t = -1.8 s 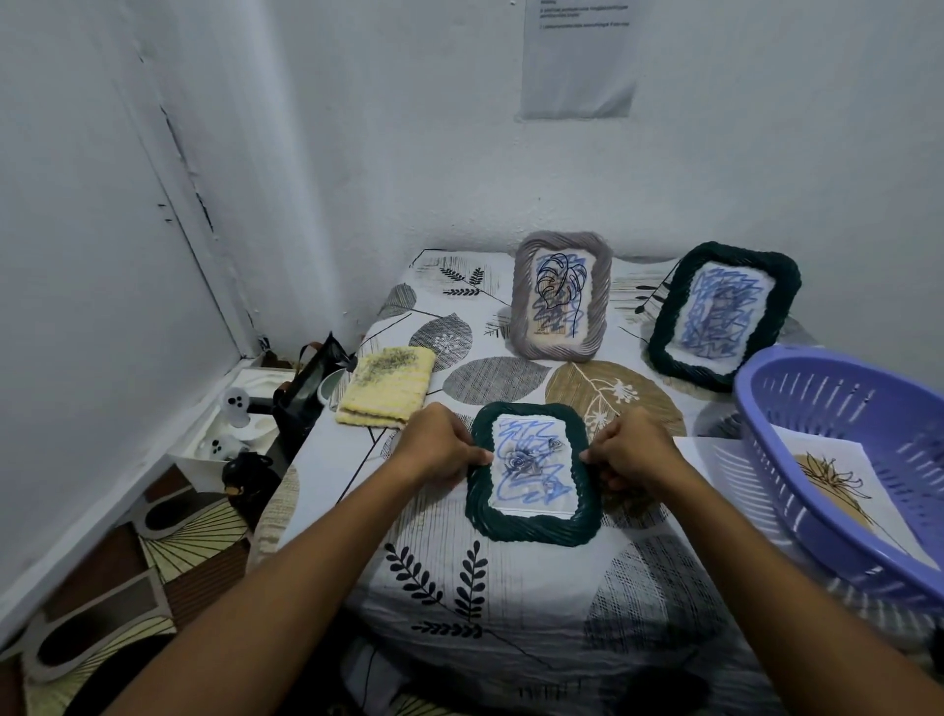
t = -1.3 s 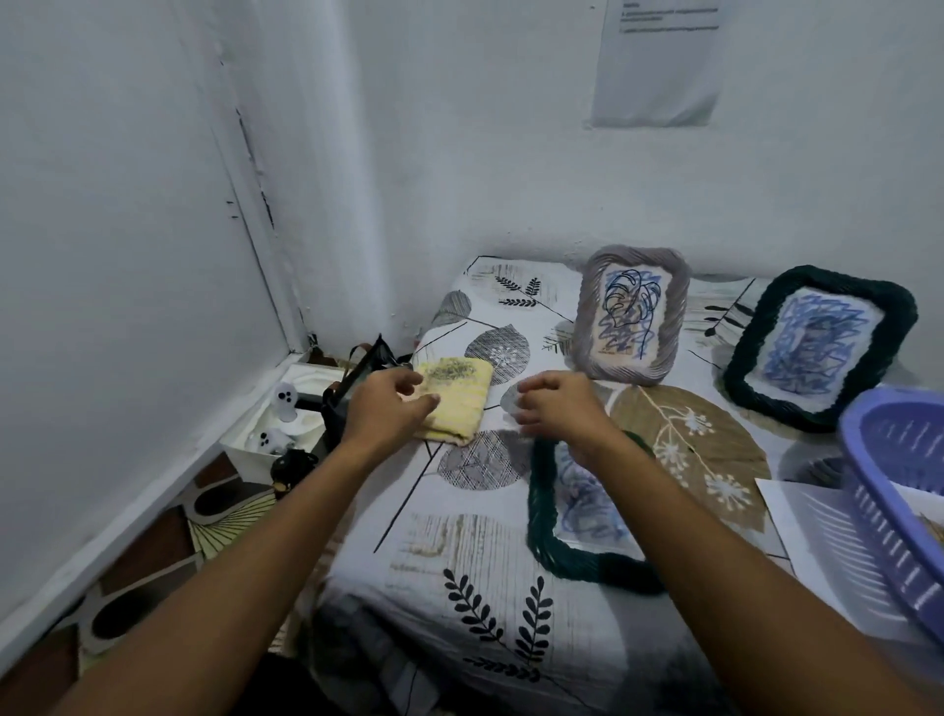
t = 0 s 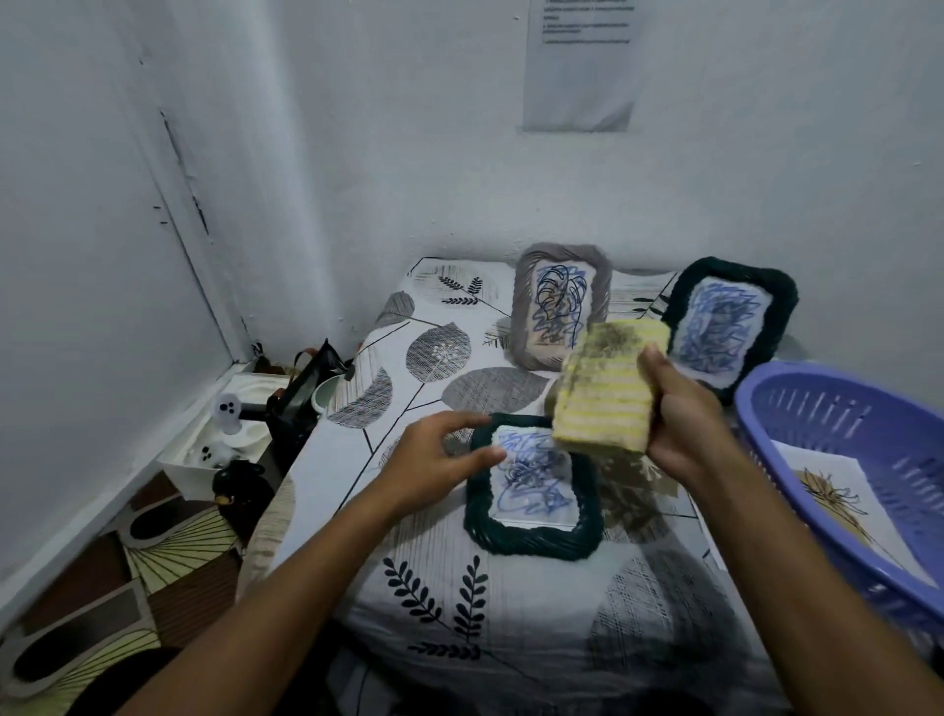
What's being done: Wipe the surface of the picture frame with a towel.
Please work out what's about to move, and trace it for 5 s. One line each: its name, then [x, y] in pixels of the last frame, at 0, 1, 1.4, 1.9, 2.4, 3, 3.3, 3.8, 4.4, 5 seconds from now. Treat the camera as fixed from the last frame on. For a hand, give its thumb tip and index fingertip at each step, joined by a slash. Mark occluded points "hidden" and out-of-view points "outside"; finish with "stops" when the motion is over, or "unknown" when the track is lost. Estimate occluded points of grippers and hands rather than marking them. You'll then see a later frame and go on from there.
dark green picture frame with rose drawing: [533, 484] [533, 490] [531, 495] [525, 504] [530, 459] [530, 473] [527, 480] [525, 489] [530, 489] [529, 503]
folded yellow towel: [609, 387] [563, 419] [552, 425] [550, 464] [555, 491] [576, 505] [594, 509] [587, 465] [569, 434] [547, 448]
left hand: [505, 448]/[491, 417] [506, 525]/[486, 434] [503, 528]/[484, 430] [505, 531]/[482, 433] [505, 544]/[483, 434] [505, 540]/[484, 435] [505, 539]/[484, 436] [509, 545]/[484, 437] [504, 538]/[486, 437] [503, 536]/[484, 435]
right hand: [639, 347]/[614, 357] [518, 424]/[523, 401] [503, 445]/[497, 420] [507, 486]/[492, 460] [518, 515]/[500, 488] [555, 527]/[534, 500] [575, 528]/[549, 502] [559, 476]/[545, 457] [527, 448]/[523, 425] [503, 471]/[495, 447]

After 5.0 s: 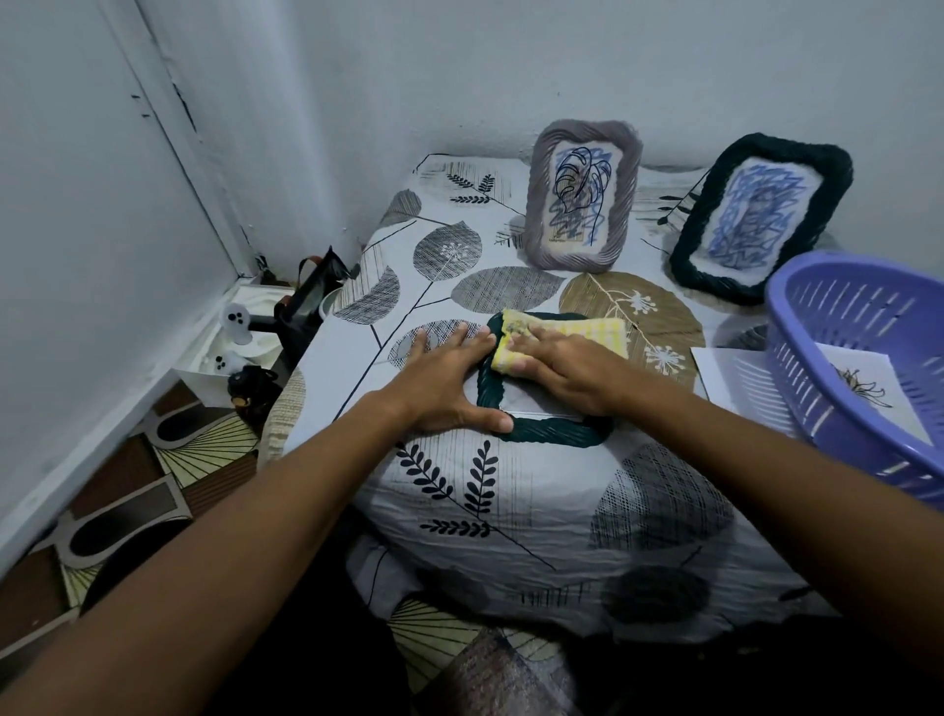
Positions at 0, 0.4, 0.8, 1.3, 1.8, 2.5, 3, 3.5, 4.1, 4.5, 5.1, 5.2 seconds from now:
dark green picture frame with rose drawing: [540, 393] [543, 352] [531, 406] [542, 387] [539, 381] [542, 370] [524, 378] [524, 378] [524, 378] [524, 378] [555, 376] [558, 375]
folded yellow towel: [561, 341] [565, 383] [561, 362] [568, 336] [581, 338] [597, 404] [602, 310] [426, 322] [362, 363] stops
left hand: [514, 424]/[495, 330] [513, 433]/[494, 332] [515, 430]/[495, 332] [514, 426]/[495, 331] [514, 426]/[495, 330] [515, 426]/[493, 329] [511, 289]/[524, 309] [414, 316]/[401, 307] [362, 354]/[324, 338] [418, 310]/[401, 296] [510, 358]/[498, 348] [502, 355]/[500, 342]
right hand: [514, 363]/[506, 343] [523, 410]/[510, 383] [520, 377]/[510, 358] [526, 342]/[525, 343] [542, 334]/[548, 337] [556, 408]/[550, 415] [651, 260]/[599, 271] [457, 303]/[450, 311] [381, 365]/[411, 358] [467, 297]/[491, 322] [593, 373]/[605, 387] [598, 375]/[600, 390]

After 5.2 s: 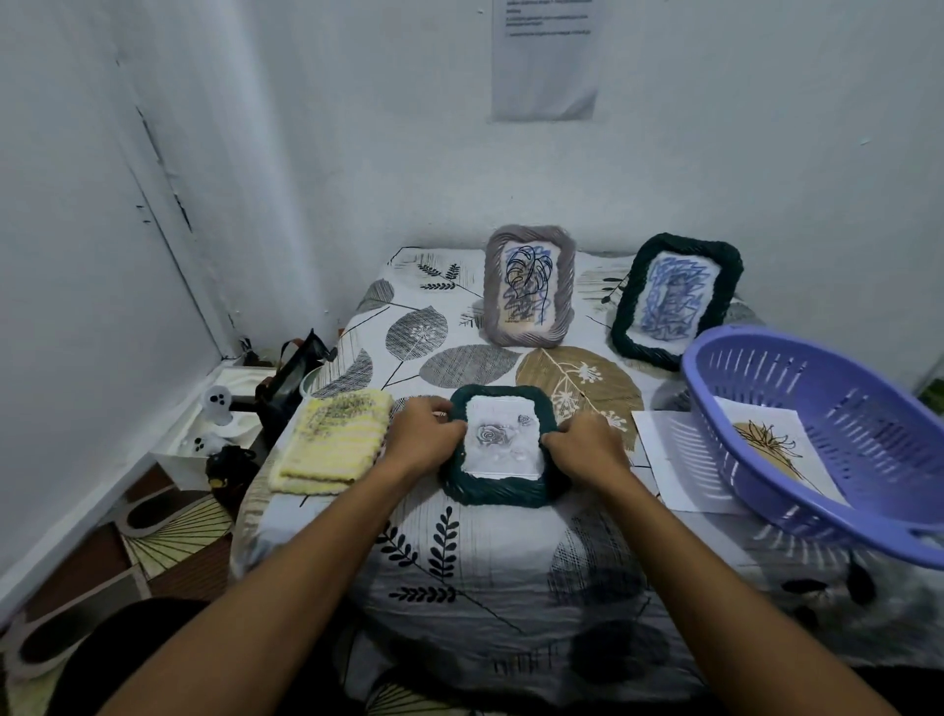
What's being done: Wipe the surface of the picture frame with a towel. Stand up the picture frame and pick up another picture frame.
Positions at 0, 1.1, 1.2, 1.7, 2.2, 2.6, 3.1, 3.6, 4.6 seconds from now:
dark green picture frame with rose drawing: [501, 443] [492, 371] [490, 371] [449, 342] [390, 290] [387, 295] [387, 298] [388, 303] [387, 294]
left hand: [462, 426]/[461, 414] [435, 350]/[466, 358] [433, 348]/[466, 355] [394, 312]/[436, 322] [341, 266]/[386, 275] [343, 273]/[379, 278] [340, 275]/[376, 279] [341, 278]/[376, 281] [362, 260]/[361, 248]
right hand: [550, 440]/[553, 454] [544, 389]/[550, 371] [543, 390]/[550, 370] [503, 358]/[505, 341] [439, 281]/[434, 286] [436, 282]/[426, 289] [430, 290]/[427, 291] [432, 294]/[428, 294] [511, 275]/[508, 271]

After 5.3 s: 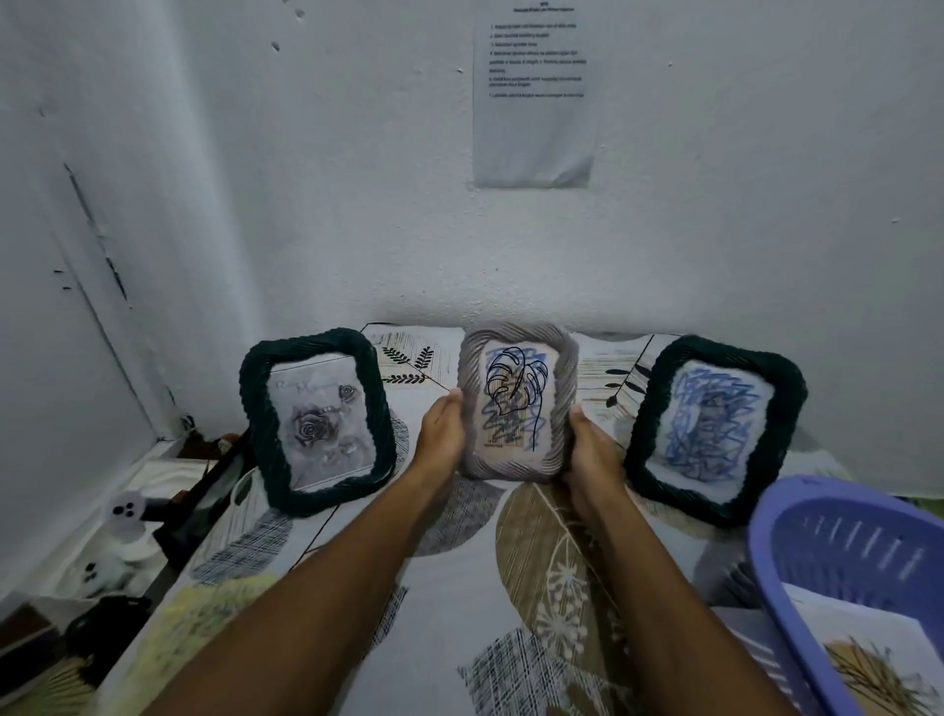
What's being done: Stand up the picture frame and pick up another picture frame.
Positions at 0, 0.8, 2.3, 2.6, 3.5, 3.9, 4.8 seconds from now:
gray picture frame: [516, 400] [480, 562] [490, 636] [488, 654] [479, 682] stops
brown back panel with stand: hidden hidden [496, 626] [489, 644] [480, 671] [480, 686] [478, 680]
left hand: [454, 389]/[482, 403] [382, 527]/[415, 542] [403, 564]/[417, 554] [383, 589]/[403, 575] [397, 667]/[396, 629] [398, 669]/[395, 635] [398, 604]/[388, 609]
right hand: [570, 407]/[547, 415] [570, 551]/[532, 541] [611, 524]/[602, 522] [581, 591]/[561, 608] [553, 654]/[565, 674] [488, 631]/[490, 575] [533, 593]/[534, 554]

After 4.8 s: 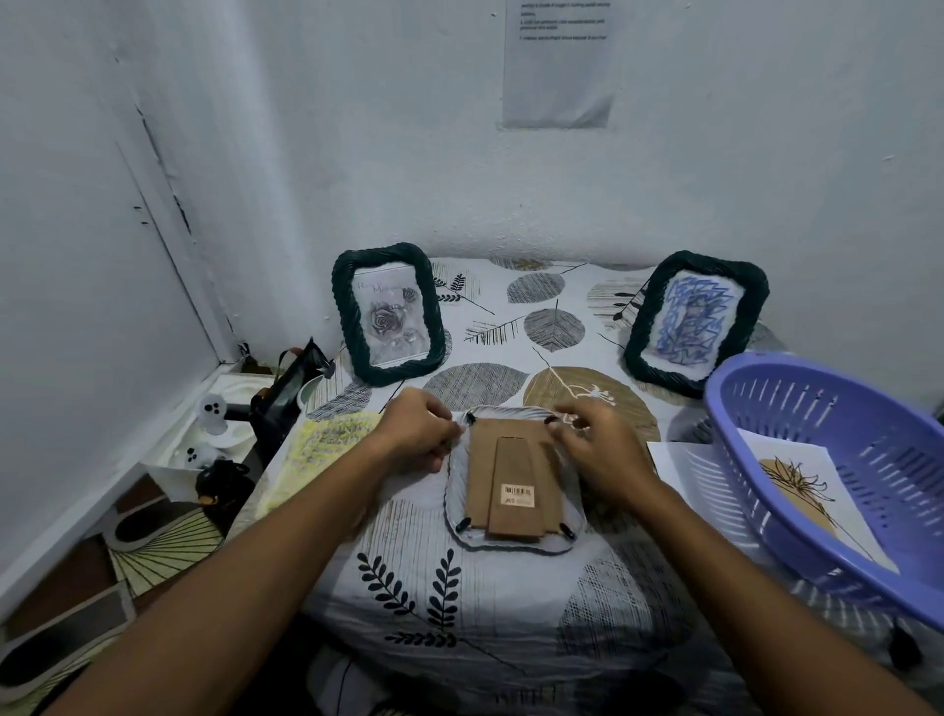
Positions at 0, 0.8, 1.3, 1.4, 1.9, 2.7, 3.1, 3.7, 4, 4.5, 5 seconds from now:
left hand: [457, 431]/[450, 435] [482, 419]/[467, 418] [467, 420]/[464, 415] [465, 419]/[464, 415] [466, 429]/[451, 413] [474, 518]/[445, 491] [467, 512]/[446, 495] [456, 512]/[448, 502] [454, 514]/[444, 499] [452, 511]/[441, 498] [447, 455]/[445, 450]
right hand: [552, 420]/[553, 401] [538, 416]/[547, 422] [550, 419]/[548, 416] [554, 419]/[549, 416] [556, 428]/[558, 435] [553, 516]/[582, 515] [552, 514]/[580, 515] [564, 513]/[577, 507] [569, 516]/[576, 504] [573, 514]/[579, 506] [552, 448]/[553, 441]

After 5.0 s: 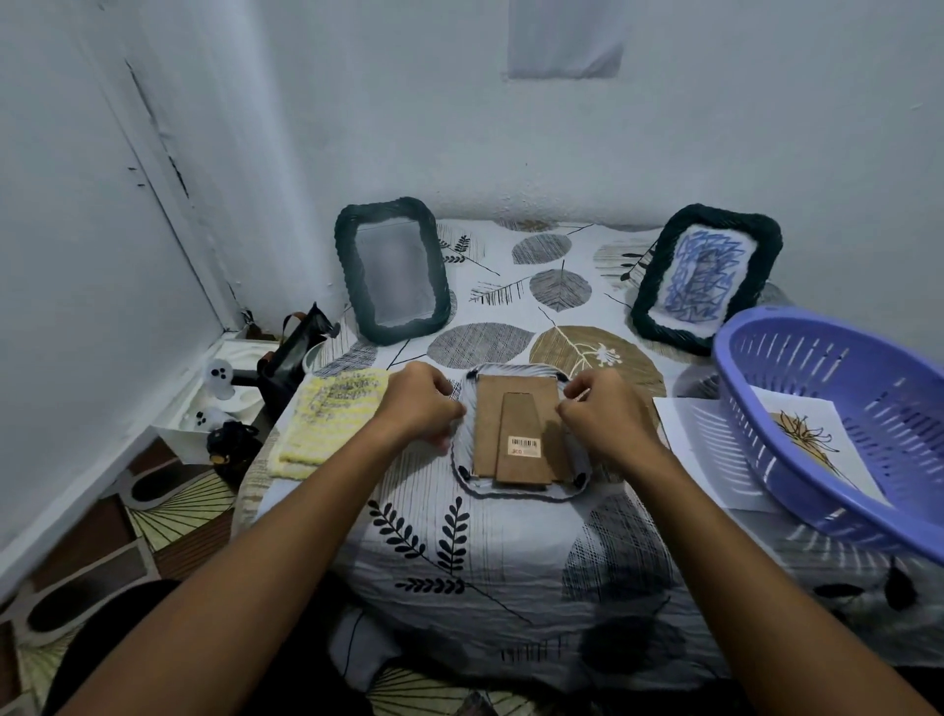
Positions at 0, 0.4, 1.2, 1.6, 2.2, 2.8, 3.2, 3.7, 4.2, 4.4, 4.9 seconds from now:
gray picture frame: [519, 430] [520, 432] [497, 443] [480, 442] [479, 443] [480, 441] [477, 442] [483, 469] stops
brown back panel with stand: [519, 428] [520, 429] [497, 442] [480, 439] [479, 440] [482, 436] [481, 436] [485, 380] [520, 390] [527, 388] [555, 398]
left hand: [454, 409]/[452, 404] [457, 420]/[457, 416] [432, 432]/[432, 421] [407, 427]/[411, 421] [444, 479]/[457, 425] [446, 486]/[460, 436] [445, 485]/[461, 435] [447, 368]/[448, 355] [483, 388]/[482, 371] [489, 390]/[490, 375] [522, 394]/[518, 380]
right hand: [559, 401]/[559, 394] [589, 421]/[579, 409] [570, 436]/[560, 428] [550, 431]/[541, 424] [518, 421]/[506, 428] [510, 426]/[506, 431] [482, 439]/[481, 436] [489, 383]/[489, 379] [524, 395]/[530, 402] [530, 399]/[536, 400] [560, 418]/[593, 371]

